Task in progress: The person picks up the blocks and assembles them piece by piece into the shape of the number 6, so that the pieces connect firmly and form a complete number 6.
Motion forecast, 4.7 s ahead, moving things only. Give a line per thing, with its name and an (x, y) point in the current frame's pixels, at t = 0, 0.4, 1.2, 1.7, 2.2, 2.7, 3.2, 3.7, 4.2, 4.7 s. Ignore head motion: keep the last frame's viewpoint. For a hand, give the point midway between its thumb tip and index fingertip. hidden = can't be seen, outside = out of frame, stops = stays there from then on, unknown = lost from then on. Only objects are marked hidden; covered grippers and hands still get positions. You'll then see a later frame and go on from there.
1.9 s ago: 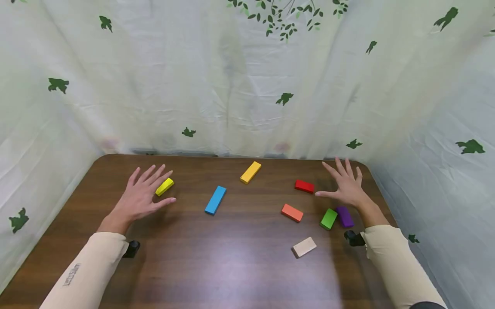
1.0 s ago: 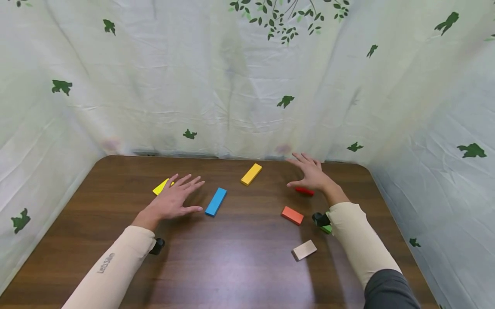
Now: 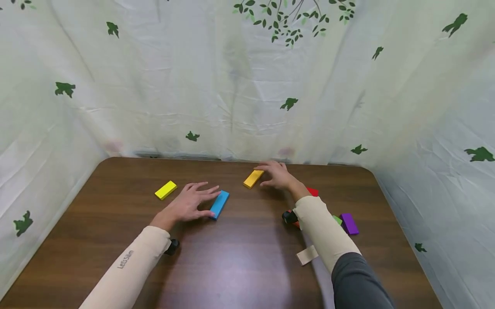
long amber-yellow block: (254, 177) (253, 178) (252, 178) (252, 179) (251, 178) (245, 179) (240, 180) (235, 181) (231, 182) (230, 183)
right hand: (250, 177) (246, 177) (244, 178) (246, 178) (245, 178) (239, 178) (233, 180) (229, 181) (226, 181) (224, 182)

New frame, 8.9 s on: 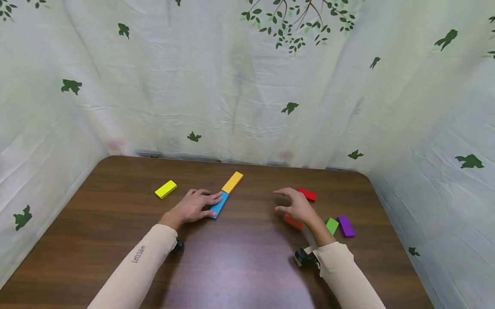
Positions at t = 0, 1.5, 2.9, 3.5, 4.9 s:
coral orange block: (293, 221) (294, 220) (291, 220) (287, 221) (259, 223)
right hand: (268, 200) (286, 219) (287, 222) (283, 223) (254, 225)

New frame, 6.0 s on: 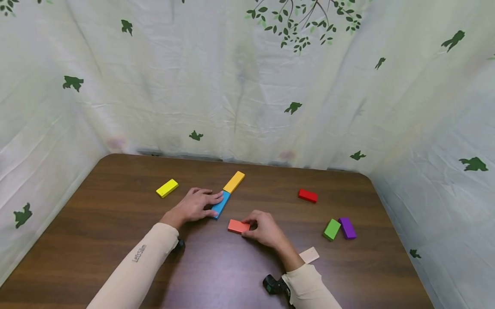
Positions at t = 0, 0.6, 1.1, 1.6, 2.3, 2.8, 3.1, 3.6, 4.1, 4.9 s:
coral orange block: (239, 227) (229, 228) (224, 227) stops
right hand: (233, 228) (224, 229) (219, 229) (217, 229) (215, 228) (215, 228) (215, 228) (217, 227) (239, 224) (287, 244)

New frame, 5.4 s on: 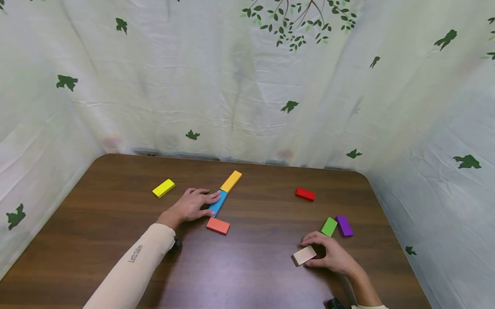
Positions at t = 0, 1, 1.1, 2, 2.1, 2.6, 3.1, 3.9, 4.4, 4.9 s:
natural beige wooden block: (304, 255) (296, 250) (295, 250) (274, 245) (271, 244) (260, 241) (251, 239) (241, 234) stops
right hand: (296, 254) (292, 251) (291, 250) (271, 246) (268, 246) (256, 244) (246, 241) (237, 237) stops

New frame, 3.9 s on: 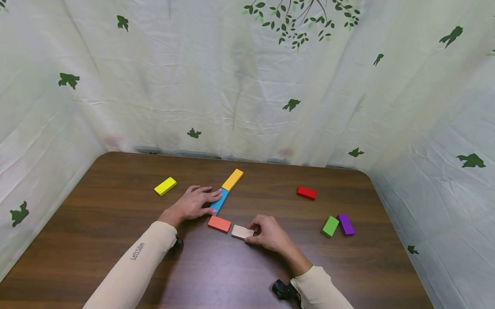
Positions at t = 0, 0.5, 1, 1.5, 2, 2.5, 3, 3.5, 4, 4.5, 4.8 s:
right hand: (239, 235) (236, 234) (235, 234) (235, 235) (235, 235) (235, 235) (235, 235) (234, 236) (238, 233) (268, 224) (292, 220)

